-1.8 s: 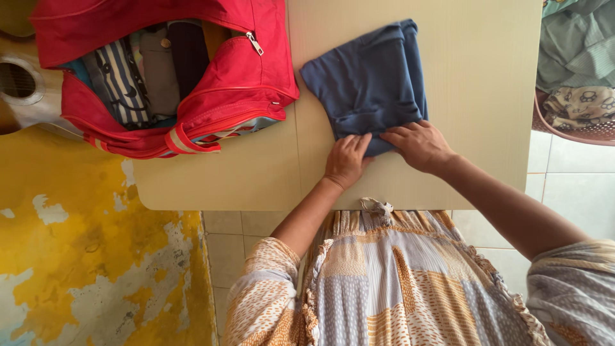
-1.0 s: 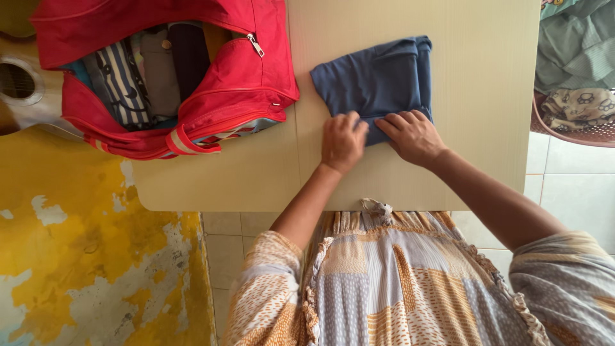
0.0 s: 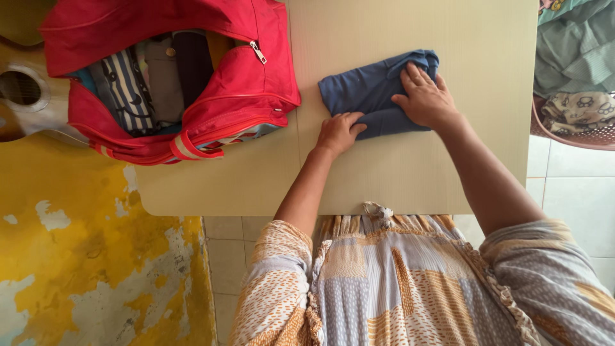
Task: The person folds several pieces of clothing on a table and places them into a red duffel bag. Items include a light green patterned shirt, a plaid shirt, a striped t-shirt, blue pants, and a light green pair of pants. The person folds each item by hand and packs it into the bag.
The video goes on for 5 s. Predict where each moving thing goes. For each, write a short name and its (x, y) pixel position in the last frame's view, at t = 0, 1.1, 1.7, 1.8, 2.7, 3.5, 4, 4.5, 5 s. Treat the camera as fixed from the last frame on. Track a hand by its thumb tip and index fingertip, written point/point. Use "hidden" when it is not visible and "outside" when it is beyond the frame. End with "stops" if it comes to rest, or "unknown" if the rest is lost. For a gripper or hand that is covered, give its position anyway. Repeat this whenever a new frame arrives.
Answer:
blue garment: (381, 96) (389, 102) (382, 108) (384, 109) (175, 92) (139, 83) (135, 86) (131, 91) (148, 97)
left hand: (365, 125)/(361, 113) (367, 123)/(370, 113) (350, 133)/(334, 118) (355, 135)/(341, 124) (201, 170)/(184, 157) (185, 174)/(172, 158) (151, 151)/(145, 155) (127, 152)/(116, 163) (128, 153)/(121, 162)
right hand: (393, 97)/(403, 70) (383, 143)/(381, 108) (377, 117)/(379, 96) (379, 122)/(382, 98) (153, 64)/(174, 78) (143, 85)/(150, 46) (156, 92)/(125, 55) (157, 116)/(123, 75) (119, 78)/(114, 63)

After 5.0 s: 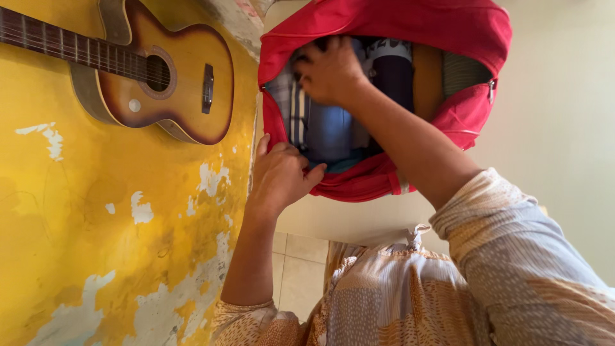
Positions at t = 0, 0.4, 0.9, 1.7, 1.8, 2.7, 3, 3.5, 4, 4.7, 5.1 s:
blue garment: (330, 108) (339, 93) stops
mint green cartoon-print shirt: outside outside outside outside outside outside outside outside outside (548, 170) (538, 166)
left hand: (322, 168)/(303, 174) (326, 164)/(313, 161) (320, 165)/(313, 165) (362, 151)/(351, 148) (397, 163)/(384, 154) (581, 177)/(562, 137) (580, 179)/(555, 142) (579, 178)/(554, 140) (564, 156)/(540, 143) (514, 183)/(516, 172) (508, 178)/(492, 163)
right hand: (304, 81)/(299, 64) (321, 144)/(301, 106) (337, 150)/(298, 106) (419, 165)/(419, 146) (415, 163)/(415, 144) outside outside outside outside (581, 199)/(609, 179) (562, 203)/(595, 175)

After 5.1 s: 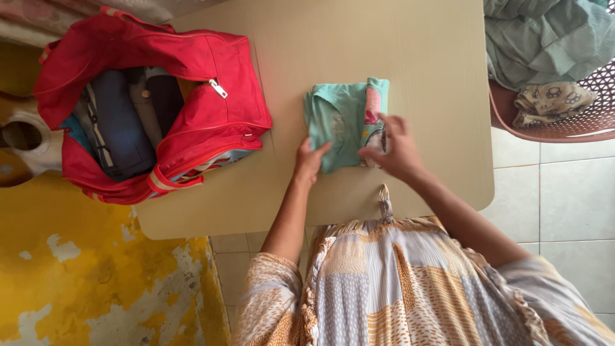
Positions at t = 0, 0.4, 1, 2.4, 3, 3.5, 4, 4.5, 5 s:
mint green cartoon-print shirt: (348, 125) (369, 125) (372, 123) (358, 135) (372, 122) (373, 124) (378, 120) (372, 125) (370, 112)
left hand: (330, 144)/(322, 133) (314, 150)/(303, 137) (325, 162)/(316, 162) (364, 135)/(349, 106) (349, 148)/(342, 133) (353, 134)/(346, 136) (360, 148)/(346, 139) (345, 173)/(331, 153) (343, 152)/(340, 154)
right hand: (372, 151)/(382, 120) (428, 151)/(432, 122) (399, 138)/(398, 113) (385, 101)/(392, 79) (412, 103)/(396, 80) (406, 117)/(415, 111) (419, 149)/(425, 115) (443, 161)/(416, 148) (414, 135)/(412, 128)

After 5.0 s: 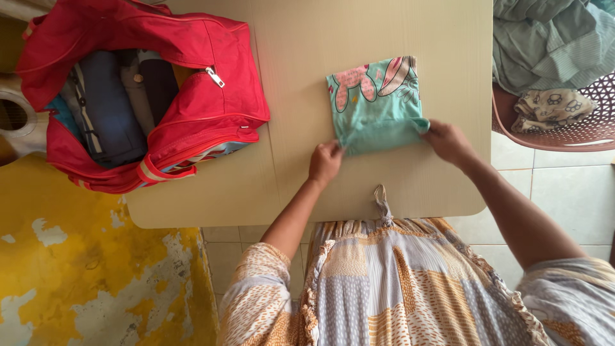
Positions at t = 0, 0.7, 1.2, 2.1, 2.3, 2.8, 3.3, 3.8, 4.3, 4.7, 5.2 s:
mint green cartoon-print shirt: (377, 108) (373, 105) (379, 112) (381, 103) (371, 100) (363, 113) (124, 107) (118, 108) (118, 110) (130, 104) (142, 95)
left hand: (346, 147)/(343, 149) (341, 138)/(345, 128) (366, 135)/(362, 133) (364, 124)/(360, 107) (360, 109)/(354, 97) (348, 126)/(341, 124) (120, 116)/(136, 98) (108, 98)/(112, 88) (125, 108)/(85, 76) (137, 100)/(95, 67) (158, 83)/(130, 61)
right hand: (421, 134)/(419, 127) (389, 140)/(377, 135) (395, 129)/(386, 125) (374, 135)/(369, 106) (367, 116)/(363, 92) (370, 106)/(378, 95) (154, 113)/(154, 85) (120, 114)/(106, 72) (129, 128)/(121, 80) (177, 128)/(169, 105) (173, 116)/(171, 102)

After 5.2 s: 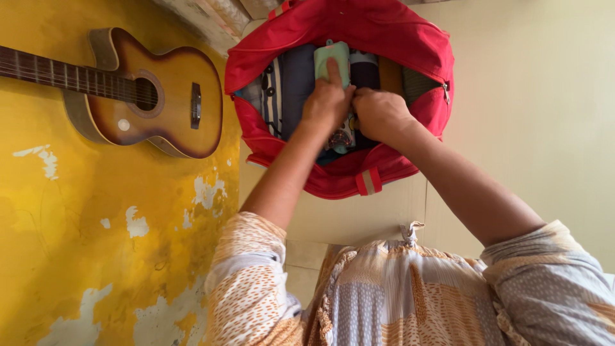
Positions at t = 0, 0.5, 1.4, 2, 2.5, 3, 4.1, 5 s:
left hand: (352, 86)/(327, 59) (339, 147)/(329, 71) (345, 141)/(347, 86) (345, 128)/(345, 101) (349, 139)/(349, 91) (420, 136)/(408, 119) (597, 177)/(614, 145) (602, 183)/outside
right hand: (358, 121)/(357, 106) (347, 133)/(342, 93) (363, 123)/(368, 123) (349, 96)/(322, 74) (356, 95)/(345, 76) (428, 116)/(423, 111) outside outside

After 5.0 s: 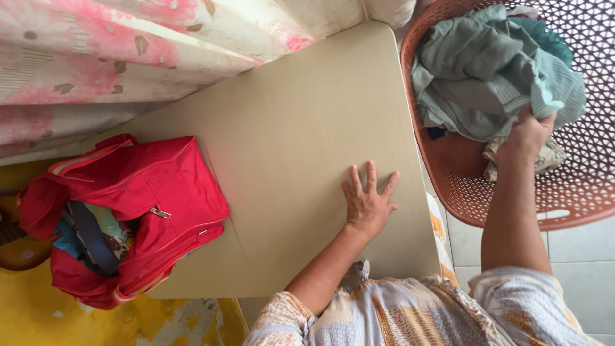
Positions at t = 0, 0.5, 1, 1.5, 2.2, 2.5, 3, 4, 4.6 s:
light gray-green pants: (485, 56) (405, 149) (333, 229) (303, 244) (295, 236) (292, 235) (304, 229) (291, 239) (301, 236)
left hand: (395, 207)/(396, 174) (344, 198)/(366, 193) (226, 282)/(226, 264) (174, 288)/(164, 276) (246, 267)/(227, 251) (248, 270)/(225, 252) (276, 266)/(253, 244) (295, 260)/(270, 232) (288, 252)/(270, 233)
right hand: (530, 97)/(544, 86) (360, 276)/(349, 265) (382, 239)/(394, 217) (321, 286)/(320, 272) (351, 228)/(361, 205) (318, 262)/(314, 239) (401, 225)/(424, 216) (385, 242)/(375, 236) (325, 252)/(322, 228)

